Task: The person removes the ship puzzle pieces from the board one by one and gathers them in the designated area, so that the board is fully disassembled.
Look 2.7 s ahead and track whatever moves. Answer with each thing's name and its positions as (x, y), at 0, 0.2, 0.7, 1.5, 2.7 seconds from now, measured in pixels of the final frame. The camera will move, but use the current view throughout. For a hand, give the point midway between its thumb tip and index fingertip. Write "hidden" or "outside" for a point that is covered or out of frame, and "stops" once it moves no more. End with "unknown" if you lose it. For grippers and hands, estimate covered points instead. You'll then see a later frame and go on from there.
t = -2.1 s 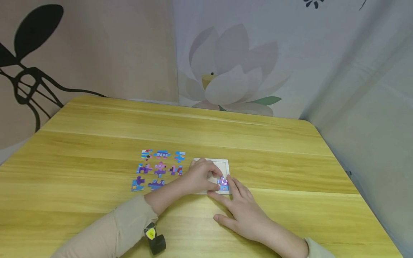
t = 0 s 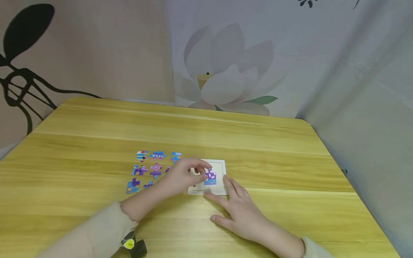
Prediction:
blue and purple jigsaw piece with lifebuoy: (210, 178) (201, 177) (184, 181) (174, 188) (174, 186)
left hand: (205, 173) (197, 172) (180, 177) (171, 184) (170, 182)

